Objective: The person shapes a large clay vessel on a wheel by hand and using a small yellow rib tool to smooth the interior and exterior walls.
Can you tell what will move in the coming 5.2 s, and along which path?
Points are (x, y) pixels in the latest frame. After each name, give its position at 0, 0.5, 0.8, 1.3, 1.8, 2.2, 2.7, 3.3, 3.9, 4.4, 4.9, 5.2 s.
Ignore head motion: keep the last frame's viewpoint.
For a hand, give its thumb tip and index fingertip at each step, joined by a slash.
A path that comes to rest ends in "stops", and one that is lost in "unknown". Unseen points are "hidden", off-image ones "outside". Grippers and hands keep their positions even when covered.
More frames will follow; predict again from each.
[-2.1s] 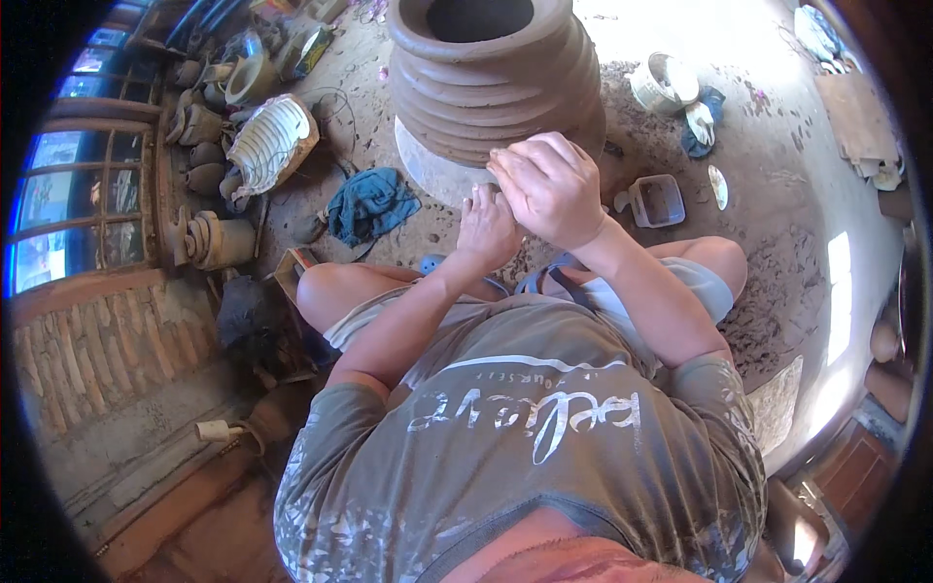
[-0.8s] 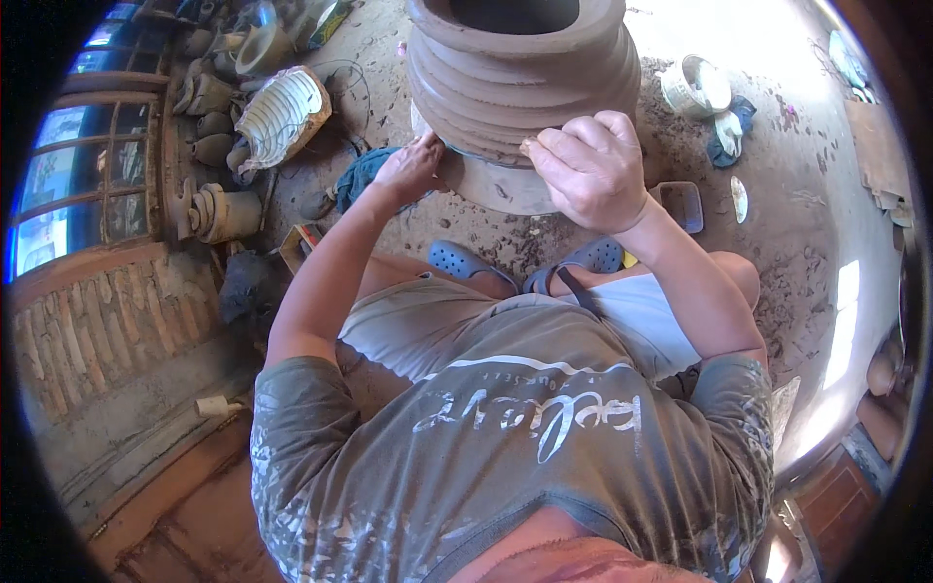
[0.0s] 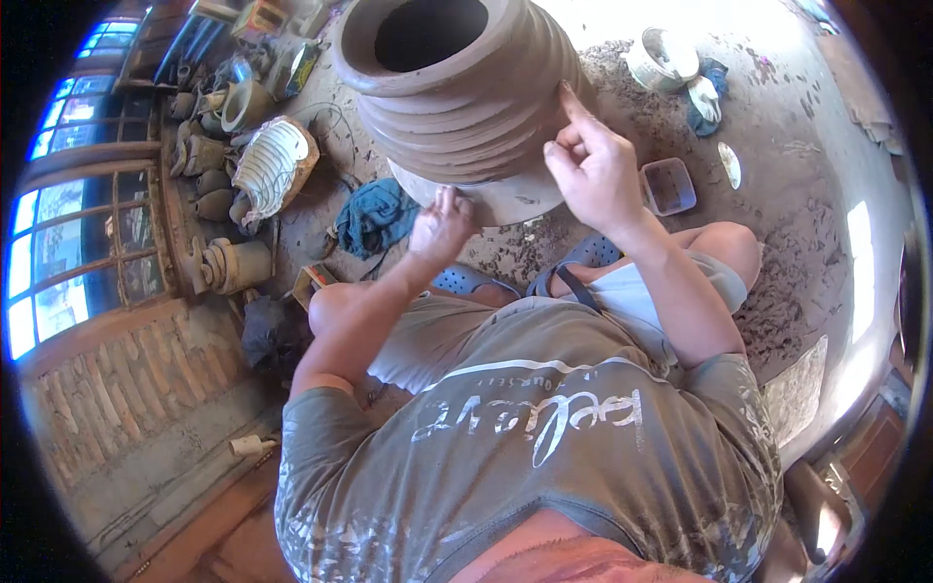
large ribbed clay vessel: (459, 90) (459, 80) (450, 76) (446, 83) (450, 81) (458, 79) (457, 75) (469, 81) stops
round pottery wheel: (483, 153) (494, 142) (496, 140) (494, 139) (497, 141) (496, 142) (494, 141) (491, 153) stops
left hand: (474, 230)/(461, 206) (541, 226)/(537, 203) (520, 228)/(503, 200) (453, 227)/(426, 192) (475, 230)/(453, 186) (532, 224)/(501, 189) (542, 205)/(520, 184) (535, 216)/(544, 253) (539, 228)/(502, 200) (534, 226)/(499, 195) (476, 229)/(449, 185) (459, 225)/(436, 179)
right hand: (553, 146)/(561, 90) (495, 210)/(493, 158) (576, 97)/(579, 97) (551, 14)/(546, 22) (558, 37)/(558, 41) (571, 62)/(571, 71) (525, 173)/(529, 176) (547, 240)/(546, 227) (539, 195)/(540, 182) (495, 175)/(485, 168) (519, 176)/(506, 167) (571, 137)/(564, 133)

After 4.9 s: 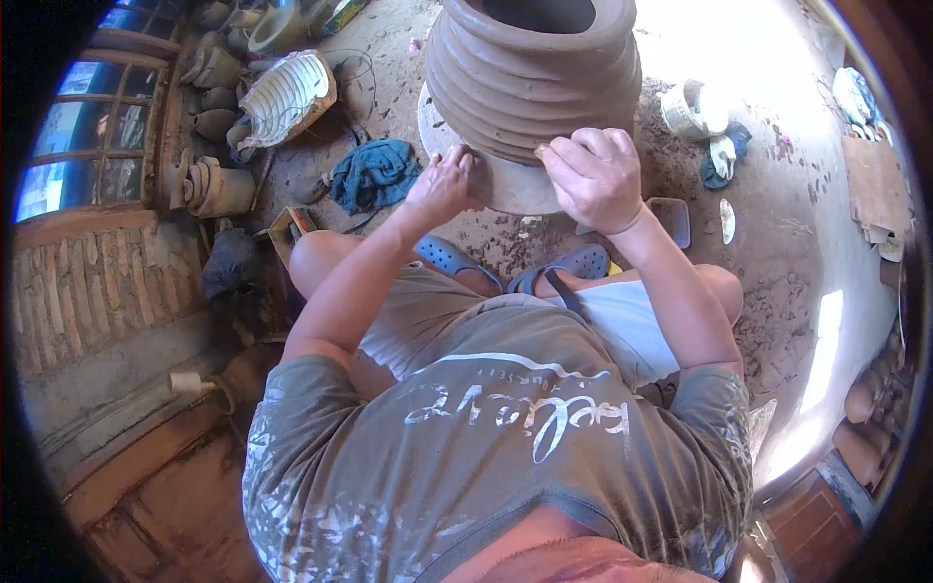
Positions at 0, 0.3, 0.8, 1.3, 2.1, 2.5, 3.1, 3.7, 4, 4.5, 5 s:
left hand: (481, 210)/(467, 160) (465, 202)/(456, 151) (517, 222)/(511, 195) (572, 227)/(572, 203) (519, 221)/(485, 172) (486, 207)/(459, 158) (515, 222)/(491, 187) (505, 207)/(495, 181) (506, 187)/(515, 197) (546, 223)/(545, 230) (545, 215)/(505, 179)
right hand: (558, 166)/(549, 154) (615, 147)/(611, 141) (625, 113)/(623, 120) (585, 140)/(592, 145) (586, 142)/(595, 145) (621, 124)/(623, 125) (626, 122)/(627, 122) (508, 175)/(514, 185) (534, 203)/(539, 192) (545, 236)/(549, 224) (571, 174)/(575, 164)

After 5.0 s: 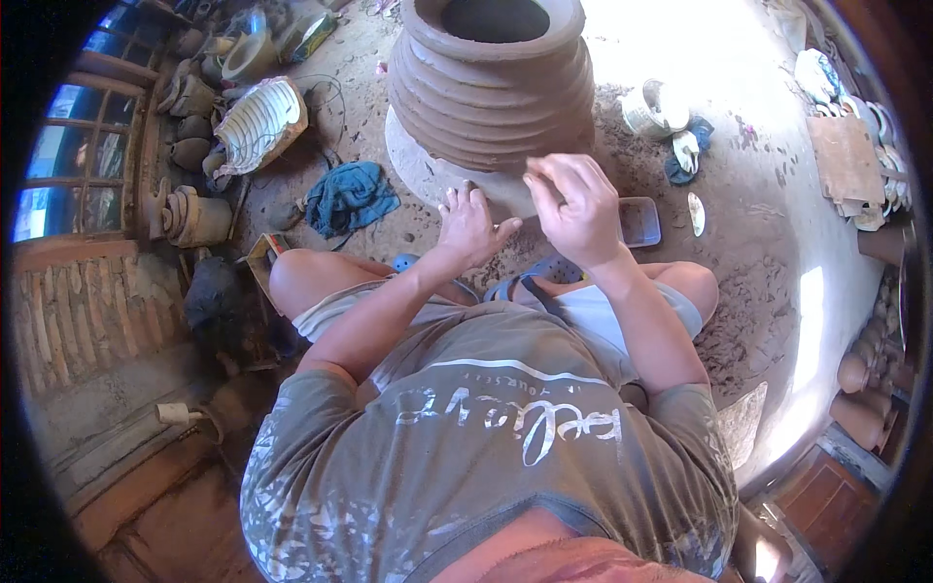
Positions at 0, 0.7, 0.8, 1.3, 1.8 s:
left hand: (515, 223)/(474, 191) (449, 214)/(424, 152) (435, 209)/(417, 144) (426, 205)/(423, 138) (512, 254)/(504, 214)
right hand: (535, 177)/(537, 167) (507, 157)/(498, 147) (511, 156)/(503, 149) (595, 124)/(594, 119) (590, 101)/(593, 106)

